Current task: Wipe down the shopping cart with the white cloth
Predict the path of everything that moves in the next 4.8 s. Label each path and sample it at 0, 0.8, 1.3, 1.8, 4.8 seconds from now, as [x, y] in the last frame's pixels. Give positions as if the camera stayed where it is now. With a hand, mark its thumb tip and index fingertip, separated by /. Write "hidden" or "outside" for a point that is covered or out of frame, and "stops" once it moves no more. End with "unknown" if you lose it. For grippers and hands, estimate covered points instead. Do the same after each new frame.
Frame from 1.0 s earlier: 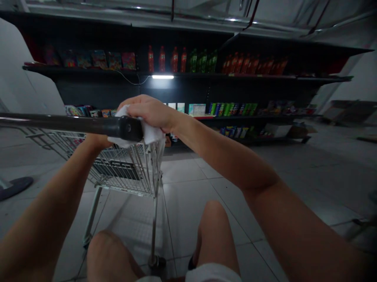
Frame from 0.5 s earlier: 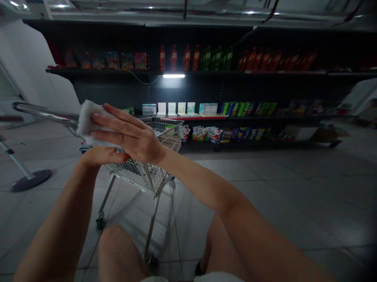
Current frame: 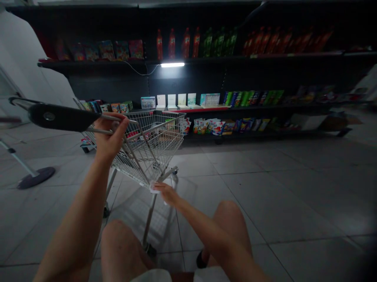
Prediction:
white cloth: [156, 190] [157, 197] [155, 148] [153, 189] [145, 171]
right hand: [159, 187]/[150, 185] [160, 193]/[155, 181] [154, 159]/[152, 146] [153, 189]/[154, 176] [146, 166]/[151, 155]

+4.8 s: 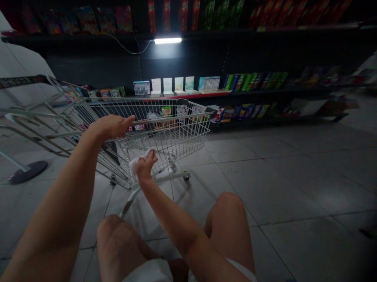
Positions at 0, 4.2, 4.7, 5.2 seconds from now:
white cloth: [138, 164] [156, 128] [159, 172] [159, 179]
left hand: [134, 118]/[124, 134] [145, 141]/[137, 138] [148, 136]/[135, 146] [150, 135]/[137, 143]
right hand: [139, 159]/[144, 147] [167, 136]/[156, 129] [161, 183]/[156, 183] [160, 188]/[156, 188]

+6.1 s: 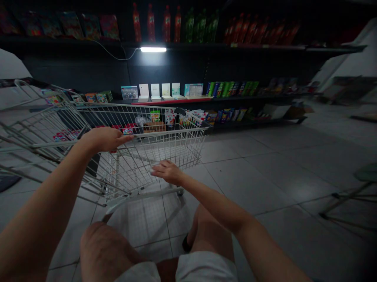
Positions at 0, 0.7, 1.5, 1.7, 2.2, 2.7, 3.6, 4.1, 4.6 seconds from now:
metal shopping cart: [125, 149] [121, 151] [114, 150] [112, 150] [111, 149] [110, 149] [111, 146] [104, 150] [90, 154]
white cloth: [157, 168] [184, 134] [159, 137] [162, 155] [150, 155] [154, 178] [190, 139] [183, 153] [163, 154]
left hand: [135, 139]/[123, 146] [124, 140]/[114, 148] [144, 143]/[136, 142] [152, 144]/[140, 147] [147, 140]/[134, 148] [147, 139]/[134, 148] [146, 139]/[137, 145] [124, 149]/[112, 152] [149, 178]/[141, 165]
right hand: [159, 169]/[153, 170] [185, 137]/[178, 128] [167, 144]/[158, 136] [161, 163]/[155, 160] [150, 166]/[143, 163] [150, 183]/[146, 179] [180, 132]/[174, 136] [170, 146]/[166, 150] [149, 153]/[149, 156]

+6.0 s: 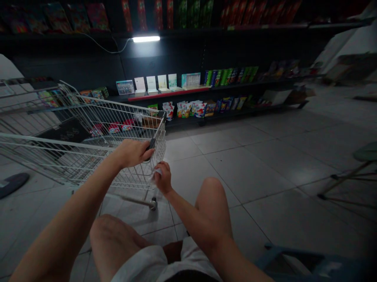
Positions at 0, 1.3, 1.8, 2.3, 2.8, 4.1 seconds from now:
white cloth: [157, 174] [168, 181] [162, 168] [160, 156] [157, 152] [144, 135]
left hand: [153, 150]/[145, 151] [153, 149]/[145, 150] [150, 149]/[142, 151] [151, 149]/[143, 151] [150, 151]/[142, 153] [103, 180]/[99, 181]
right hand: [157, 174]/[153, 171] [173, 175]/[169, 176] [162, 174]/[161, 164] [159, 159]/[158, 151] [157, 152]/[157, 143] [147, 142]/[139, 141]

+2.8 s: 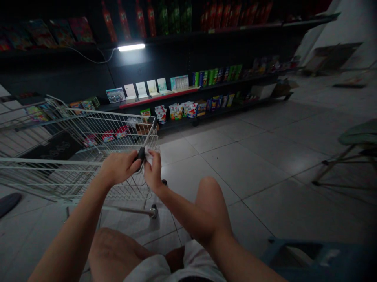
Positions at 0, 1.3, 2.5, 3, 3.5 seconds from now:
metal shopping cart: [88, 157] [83, 163] [68, 170] stops
white cloth: [148, 159] [134, 144] [134, 189] [138, 175] [152, 178]
left hand: [141, 160]/[134, 162] [93, 195]/[90, 196] [116, 163]/[115, 169] [117, 163]/[112, 167] [119, 162]/[114, 167]
right hand: [149, 159]/[148, 151] [138, 150]/[130, 150] [138, 192]/[131, 195] [137, 176]/[132, 171] [153, 181]/[149, 174]

